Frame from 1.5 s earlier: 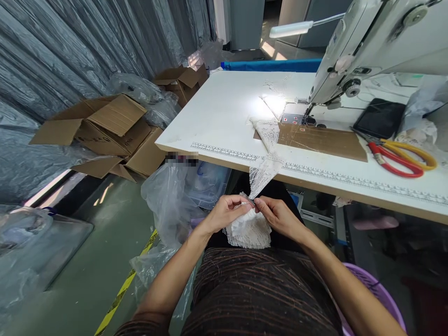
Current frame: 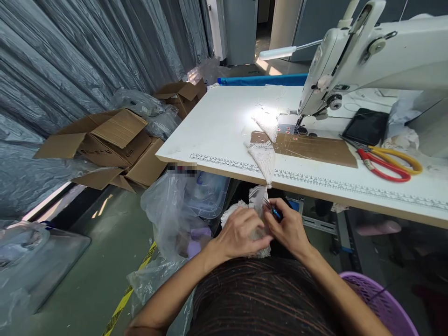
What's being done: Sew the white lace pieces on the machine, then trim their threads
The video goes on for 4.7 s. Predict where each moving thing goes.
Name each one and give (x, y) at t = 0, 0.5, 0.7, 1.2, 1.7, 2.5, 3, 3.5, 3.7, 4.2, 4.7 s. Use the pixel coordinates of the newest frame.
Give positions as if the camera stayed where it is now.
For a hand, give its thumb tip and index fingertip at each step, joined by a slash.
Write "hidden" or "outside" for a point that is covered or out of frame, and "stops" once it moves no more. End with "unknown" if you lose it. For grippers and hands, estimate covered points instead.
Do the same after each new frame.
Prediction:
blue thread snips: (274, 211) (273, 234) (261, 211) (255, 209) (263, 220) (274, 222) (261, 211) (254, 203) (258, 208) (269, 221) (271, 212)
stack of white lace pieces: (245, 230) (248, 239) (248, 237) (247, 236) (246, 237) (247, 239) (246, 235) (246, 234) (245, 234) (250, 238) (249, 239)
white lace piece: (258, 198) (249, 231) hidden hidden hidden hidden hidden hidden hidden hidden hidden
white lace piece: (263, 159) (255, 173) (255, 173) (255, 173) (255, 173) (250, 197) (244, 225) hidden hidden hidden hidden
white lace piece: (267, 122) (266, 140) (266, 140) (266, 140) (266, 140) (262, 149) (256, 167) (256, 167) (256, 167) (256, 167) (252, 183)
white lace piece: hidden (266, 118) (266, 118) (266, 118) (266, 118) (265, 124) (264, 139) (264, 139) (264, 139) (264, 139) (259, 147)
left hand: (269, 236)/(262, 229) (260, 219)/(260, 219) (255, 216)/(254, 215) (253, 211)/(252, 215) (253, 211)/(254, 216) (242, 210)/(259, 204) (255, 210)/(255, 204) (252, 205)/(252, 210) (253, 206)/(251, 213) (251, 219)/(251, 211) (246, 215)/(254, 200)
right hand: (265, 209)/(265, 208) (259, 233)/(257, 238) (266, 212)/(260, 226) (257, 207)/(257, 222) (251, 227)/(259, 230) (255, 224)/(259, 232) (264, 218)/(260, 224) (256, 201)/(256, 214) (254, 204)/(256, 217) (256, 223)/(260, 223) (253, 211)/(257, 219)

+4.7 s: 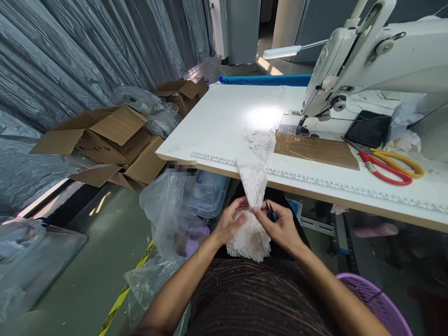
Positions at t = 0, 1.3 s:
white lace piece: (253, 183) (245, 220)
white lace piece: (261, 147) (254, 170)
white lace piece: (265, 119) (264, 138)
left hand: (247, 215)/(254, 201) (255, 207)/(250, 213)

